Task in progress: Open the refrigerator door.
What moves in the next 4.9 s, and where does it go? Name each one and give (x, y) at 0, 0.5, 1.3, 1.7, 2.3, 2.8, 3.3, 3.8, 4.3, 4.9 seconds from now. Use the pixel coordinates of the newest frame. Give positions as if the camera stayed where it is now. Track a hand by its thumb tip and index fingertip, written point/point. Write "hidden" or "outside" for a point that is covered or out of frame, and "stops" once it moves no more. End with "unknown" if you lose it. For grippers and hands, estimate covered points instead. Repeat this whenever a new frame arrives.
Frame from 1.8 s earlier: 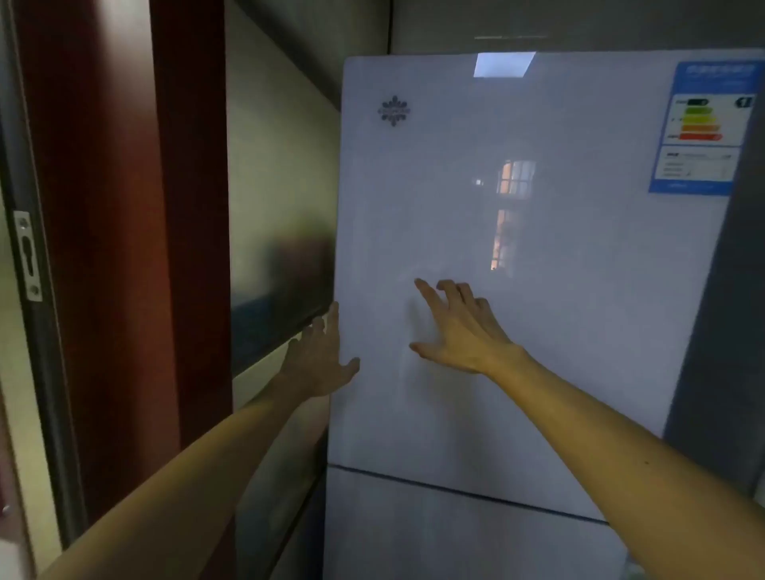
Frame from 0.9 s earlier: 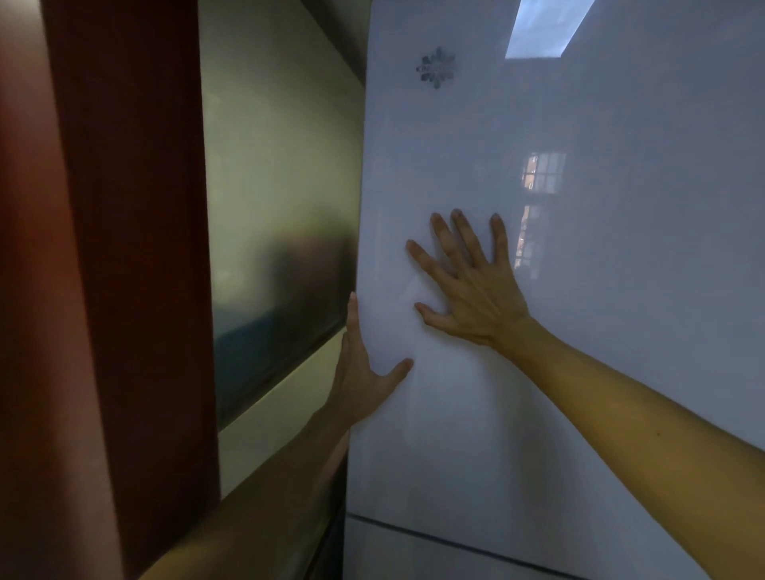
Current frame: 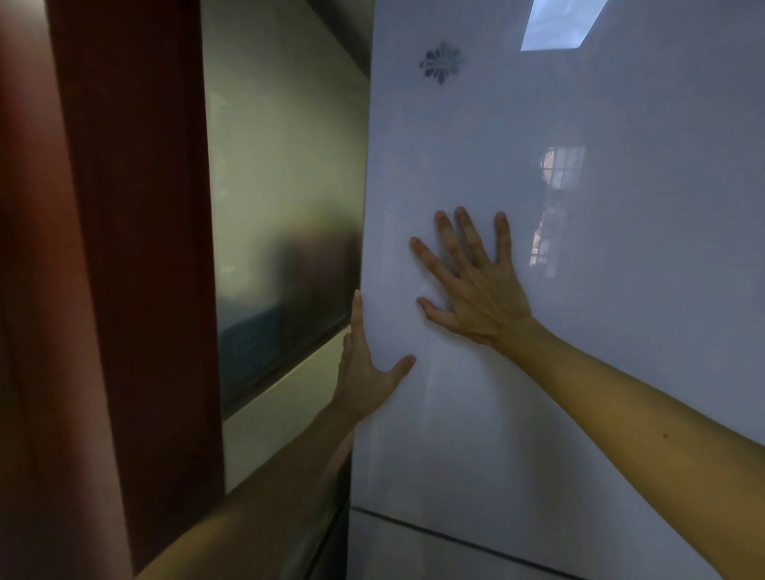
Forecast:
white upper refrigerator door: (586, 277) (592, 280) (621, 305) (653, 332) outside outside hidden hidden hidden hidden
left hand: (423, 353)/(359, 291) (420, 356)/(355, 295) (411, 413)/(337, 311) (432, 490)/(324, 345) outside/(399, 503) unknown
right hand: (421, 293)/(421, 231) (421, 295)/(420, 234) (430, 322)/(427, 242) (457, 357)/(455, 259) (689, 494)/outside unknown

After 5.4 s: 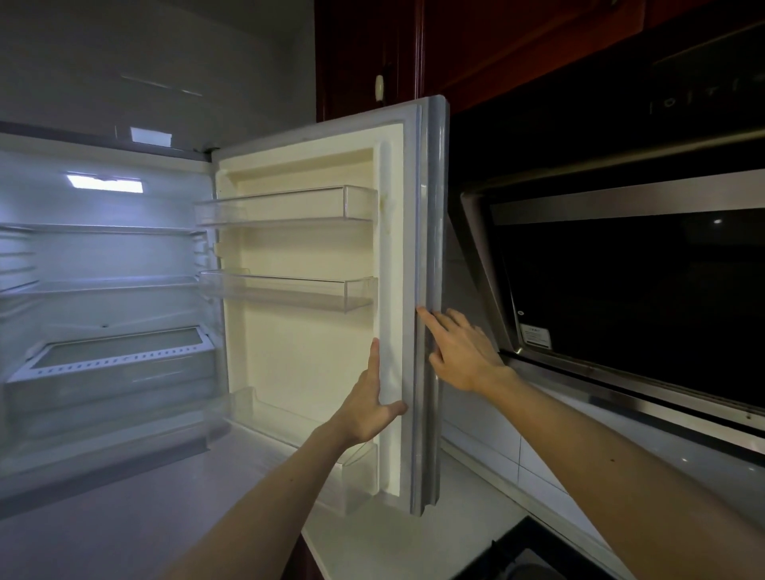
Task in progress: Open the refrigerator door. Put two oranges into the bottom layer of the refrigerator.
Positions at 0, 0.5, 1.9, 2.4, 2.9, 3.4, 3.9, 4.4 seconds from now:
white upper refrigerator door: (320, 301) (331, 299) (269, 309) (269, 309) (269, 309) hidden hidden hidden
left hand: (414, 401)/(381, 337) (419, 398)/(389, 335) (384, 492)/(363, 443) outside/(509, 531) outside unknown
right hand: (431, 350)/(422, 301) (436, 351)/(426, 303) (483, 467)/(495, 421) outside unknown

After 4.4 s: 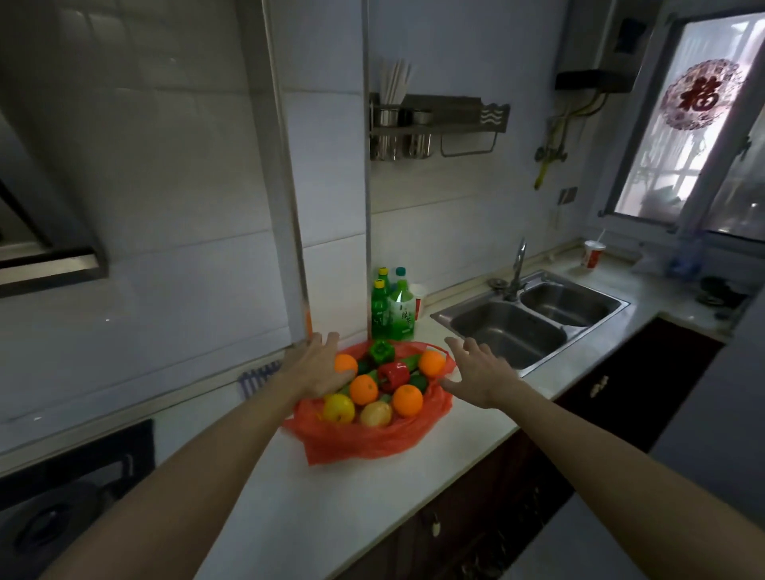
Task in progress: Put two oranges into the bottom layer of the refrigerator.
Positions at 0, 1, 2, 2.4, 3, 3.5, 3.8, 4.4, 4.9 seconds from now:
smaller orange: (363, 390) (363, 390) (366, 386) (356, 366) (327, 318) (269, 308) (185, 332) outside hidden
larger orange: (408, 401) (408, 401) (405, 396) (403, 371) (370, 309) (328, 293) (262, 299) (9, 391) outside
left hand: (356, 368)/(336, 331) (380, 381)/(369, 357) (373, 392)/(369, 368) (363, 374)/(365, 354) (337, 330)/(327, 310) (285, 318)/(266, 291) (214, 341)/(178, 307) outside unknown
right hand: (435, 378)/(448, 334) (407, 389)/(416, 361) (400, 405)/(403, 377) (398, 382)/(405, 351) (367, 321)/(367, 291) (328, 309)/(321, 276) (266, 316)/(251, 278) (25, 424)/outside outside

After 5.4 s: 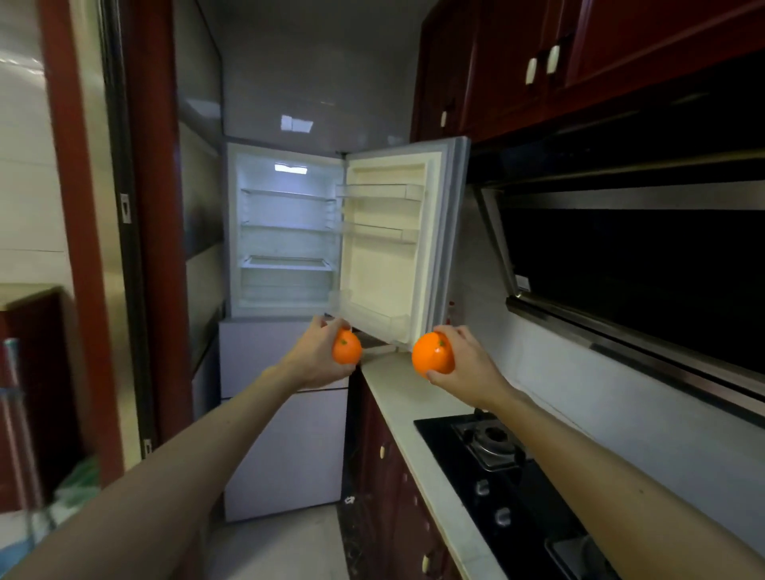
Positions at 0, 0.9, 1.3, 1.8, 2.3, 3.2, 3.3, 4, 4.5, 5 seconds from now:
smaller orange: (345, 348) (260, 312) (275, 284) (277, 276) (269, 273) (262, 264) (264, 262) (270, 256) (271, 253) (277, 252)
larger orange: (433, 354) (328, 297) (329, 279) (328, 277) (317, 269) (304, 258) (302, 256) (301, 255) stops
left hand: (356, 367)/(351, 326) (272, 322)/(258, 294) (287, 291)/(273, 268) (290, 284)/(275, 261) (280, 278)/(267, 259) (270, 269)/(261, 254) (271, 266)/(263, 252) (278, 260)/(269, 248) (279, 256)/(270, 247) (284, 254)/(275, 249)
right hand: (424, 373)/(432, 330) (319, 308)/(331, 278) (321, 288)/(329, 264) (322, 284)/(329, 261) (311, 275)/(317, 254) (297, 263)/(303, 247) (296, 261)/(302, 244) (298, 258)/(302, 244) (293, 255)/(297, 241) (293, 253)/(299, 243)

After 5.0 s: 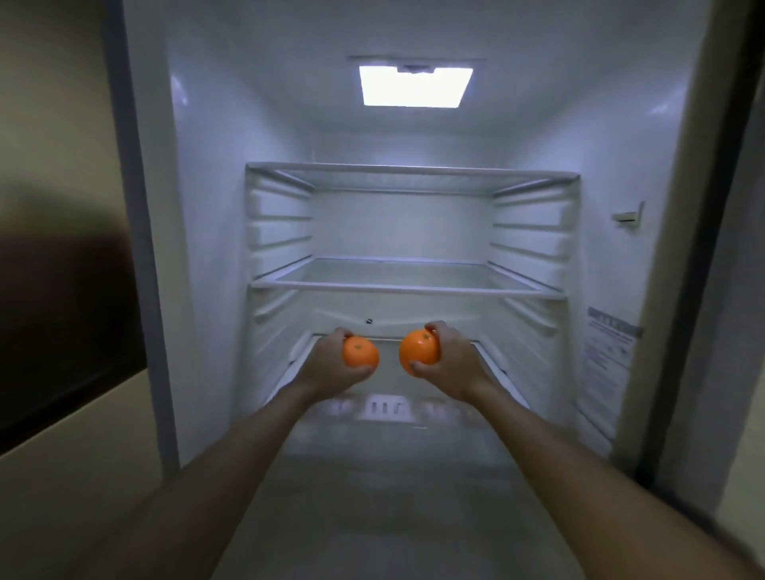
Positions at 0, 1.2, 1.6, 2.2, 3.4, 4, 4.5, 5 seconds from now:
left hand: (378, 371)/(356, 345) (380, 360)/(351, 326) (362, 378)/(347, 350) (337, 474)/(315, 419) outside unknown
right hand: (409, 364)/(426, 327) (415, 358)/(431, 313) (421, 389)/(436, 341) (431, 490)/(443, 418) outside unknown

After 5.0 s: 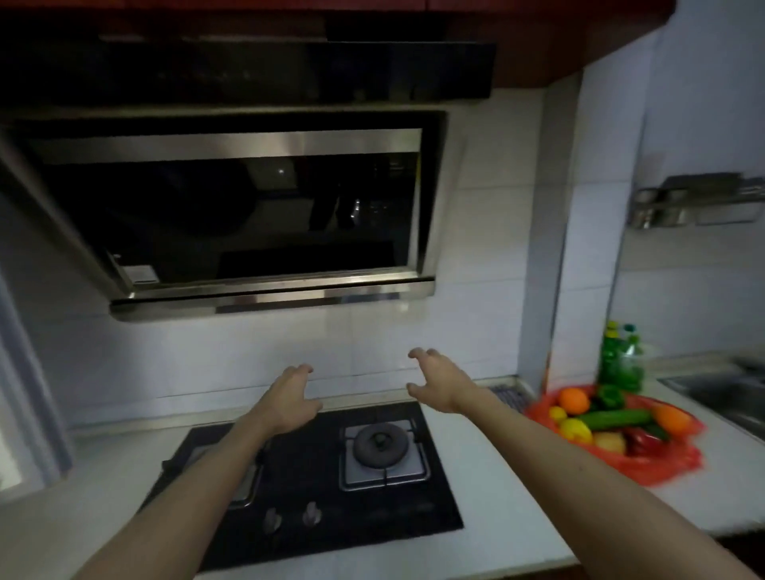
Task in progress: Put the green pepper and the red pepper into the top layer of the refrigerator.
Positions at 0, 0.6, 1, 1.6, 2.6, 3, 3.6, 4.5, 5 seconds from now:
green bell pepper: (610, 397) (610, 397) (610, 397) (610, 397) (610, 397) (610, 397) (610, 397) (617, 392) (606, 375)
red bell pepper: (643, 441) (643, 441) (643, 441) (643, 441) (643, 441) (643, 441) (644, 439) (643, 432) (644, 407)
left hand: (320, 400)/(311, 366) (493, 390)/(488, 372) (544, 377)/(540, 366) (590, 385)/(593, 370) (601, 397)/(593, 380) unknown
right hand: (407, 384)/(413, 353) (580, 404)/(592, 388) (639, 408)/(655, 392) (692, 421)/(714, 407) (704, 426)/(710, 410) (693, 430)/(692, 413) (649, 437)/(641, 415) (643, 430)/(632, 413) (644, 404)/(633, 393)

